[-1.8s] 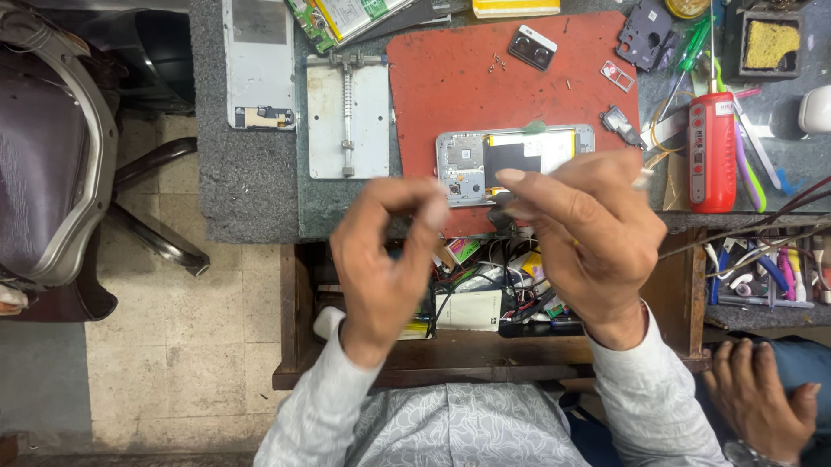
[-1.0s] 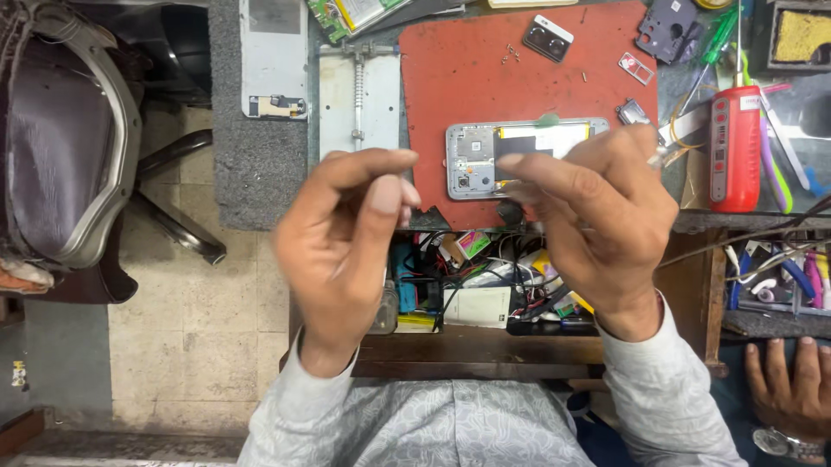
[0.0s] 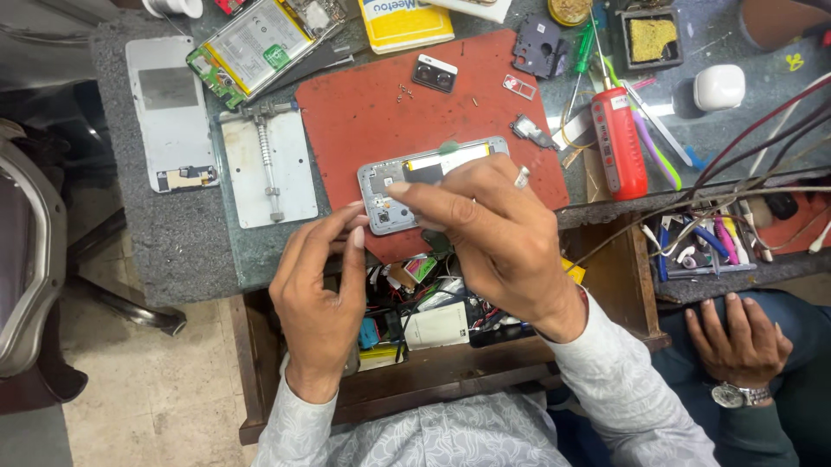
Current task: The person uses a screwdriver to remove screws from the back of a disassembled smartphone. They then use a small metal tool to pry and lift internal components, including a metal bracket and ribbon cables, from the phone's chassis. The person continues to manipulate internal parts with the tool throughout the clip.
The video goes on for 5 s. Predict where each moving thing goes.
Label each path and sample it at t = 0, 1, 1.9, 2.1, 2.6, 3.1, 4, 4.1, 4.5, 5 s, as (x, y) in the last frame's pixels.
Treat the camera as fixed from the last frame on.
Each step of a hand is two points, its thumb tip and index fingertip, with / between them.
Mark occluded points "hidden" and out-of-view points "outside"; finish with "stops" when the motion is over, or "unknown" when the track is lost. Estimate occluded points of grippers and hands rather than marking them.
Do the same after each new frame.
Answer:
silver precision screwdriver with red cap: (445, 205) (478, 187) (464, 192) (461, 195) (475, 190) (465, 211) (464, 216) (465, 216) (465, 217) (444, 214)
left hand: (357, 232)/(356, 205) (413, 232)/(409, 214) (387, 216)/(379, 214) (378, 216)/(370, 215) (348, 201)/(363, 214) (351, 201)/(371, 218) (358, 213)/(372, 217) (359, 215)/(373, 219) (367, 216)/(379, 218) (360, 217)/(349, 189)
right hand: (434, 215)/(405, 184) (470, 188)/(514, 127) (454, 200)/(497, 141) (451, 201)/(493, 143) (462, 196)/(503, 158) (456, 217)/(513, 206) (452, 218)/(507, 207) (453, 219)/(508, 210) (458, 217)/(509, 212) (447, 209)/(456, 178)

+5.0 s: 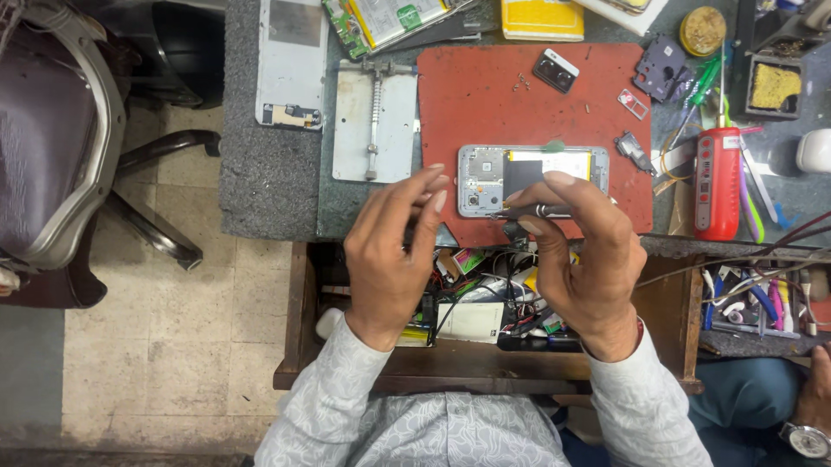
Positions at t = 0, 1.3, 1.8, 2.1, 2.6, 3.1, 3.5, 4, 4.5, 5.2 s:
silver precision screwdriver with red cap: (530, 211) hidden hidden (503, 205) (545, 214) (551, 214) (553, 212) (551, 210) (556, 213) (543, 213)
left hand: (438, 196)/(436, 166) (447, 201)/(447, 173) (446, 200)/(447, 172) (449, 206)/(450, 181) (466, 225)/(472, 207) (469, 227)/(464, 218) (470, 226)/(470, 215) (462, 237)/(471, 214) (464, 216)/(459, 210) (457, 221)/(463, 220)
right hand: (528, 208)/(562, 179) (507, 209)/(504, 172) (520, 218)/(496, 189) (514, 218)/(511, 176) (542, 221)/(585, 188) (539, 223)/(589, 183) (536, 221)/(593, 177) (535, 221)/(587, 173) (543, 222)/(601, 181) (545, 220)/(584, 175)

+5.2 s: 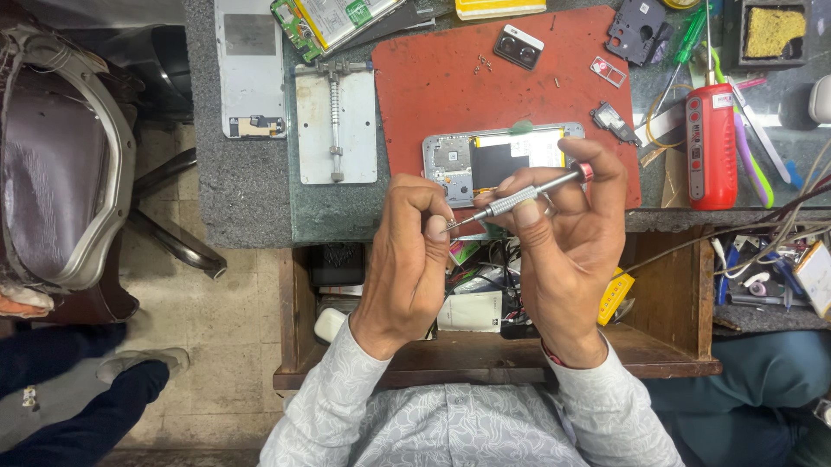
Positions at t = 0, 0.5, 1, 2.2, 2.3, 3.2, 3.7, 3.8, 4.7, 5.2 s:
silver precision screwdriver with red cap: (522, 197) (523, 196) (533, 197) (521, 212) (519, 211) (541, 222) (533, 223) (536, 222) (533, 197) (491, 183)
left hand: (435, 214)/(442, 212) (440, 216)/(448, 215) (443, 210)/(456, 206) (442, 220)/(455, 219) (442, 219)/(457, 219) (439, 218)/(442, 205) (437, 222)/(438, 208) (442, 222)/(441, 209) (437, 222)/(432, 196) (427, 212)/(428, 185)
right hand: (523, 204)/(563, 153) (531, 200)/(574, 140) (547, 205)/(592, 146) (539, 212)/(562, 195) (539, 210)/(561, 193) (533, 221)/(594, 214) (532, 217)/(581, 213) (539, 214)/(582, 212) (523, 196)/(580, 175) (490, 184)/(500, 144)

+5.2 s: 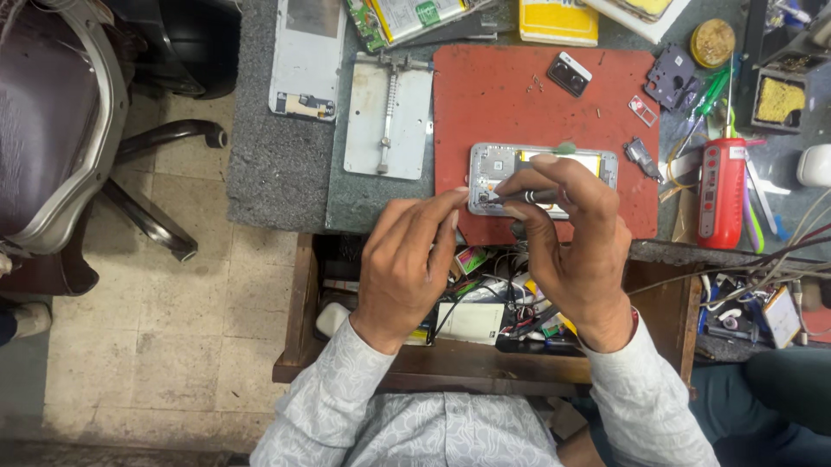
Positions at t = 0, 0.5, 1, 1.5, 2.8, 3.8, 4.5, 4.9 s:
silver precision screwdriver with red cap: (526, 197) (508, 193) (499, 196) (490, 196) (580, 178) (562, 186) (577, 182) (578, 190)
left hand: (452, 218)/(459, 191) (453, 218)/(462, 190) (450, 218)/(458, 191) (446, 217)/(455, 194) (492, 209)/(493, 184) (479, 199)/(475, 196) (490, 200)/(502, 178) (491, 202)/(503, 180)
right hand: (520, 198)/(548, 160) (522, 198)/(527, 149) (503, 193)/(504, 160) (495, 196)/(492, 162) (568, 183)/(627, 141) (553, 191)/(606, 148) (568, 186)/(627, 151) (560, 196)/(620, 166)

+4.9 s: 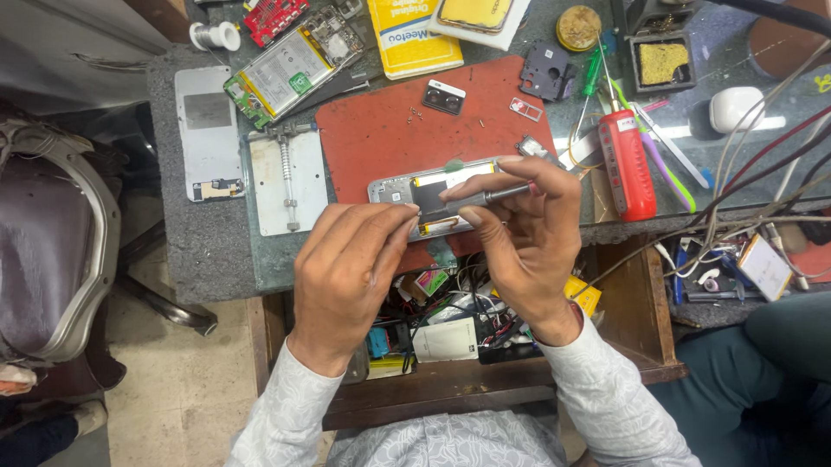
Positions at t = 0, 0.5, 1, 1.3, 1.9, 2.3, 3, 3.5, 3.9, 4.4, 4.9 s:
silver precision screwdriver with red cap: (482, 198) (485, 196) (510, 173) (514, 172) (497, 186) (499, 197) (483, 168) (411, 163) (405, 164) (379, 161) (376, 163)
left hand: (407, 228)/(408, 208) (410, 223)/(406, 212) (366, 201)/(372, 209) (407, 191)/(402, 182) (418, 207)/(412, 198) (416, 211)/(411, 205) (407, 202)/(395, 175) (363, 168)/(364, 138) stops
right hand: (470, 207)/(510, 168) (475, 203)/(519, 156) (497, 180)/(542, 144) (513, 173)/(554, 150) (495, 187)/(535, 174) (499, 193)/(527, 184) (472, 176)/(514, 134) (424, 172)/(396, 124) (412, 172)/(385, 119) (397, 163)/(365, 134) (412, 166)/(359, 137)

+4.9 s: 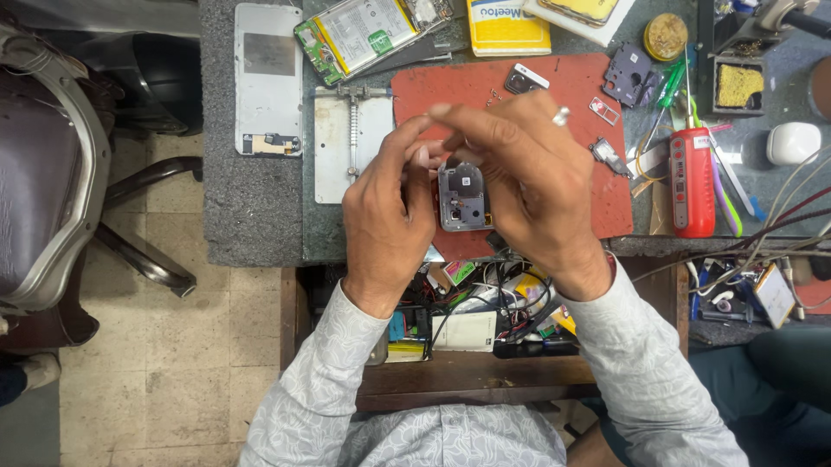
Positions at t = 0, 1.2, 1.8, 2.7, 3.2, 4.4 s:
silver precision screwdriver with red cap: (453, 143) (524, 160) (494, 179) (520, 165) (513, 172) (639, 146)
left hand: (425, 151)/(428, 114) (451, 176)/(450, 158) (429, 176)/(417, 170) (421, 177)/(419, 169) (426, 184)/(425, 178) (429, 160)/(428, 134)
right hand: (485, 152)/(448, 112) (509, 169)/(561, 123) (484, 189)/(525, 146) (514, 174)/(564, 135) (508, 180)/(553, 147) (613, 145)/(694, 113)

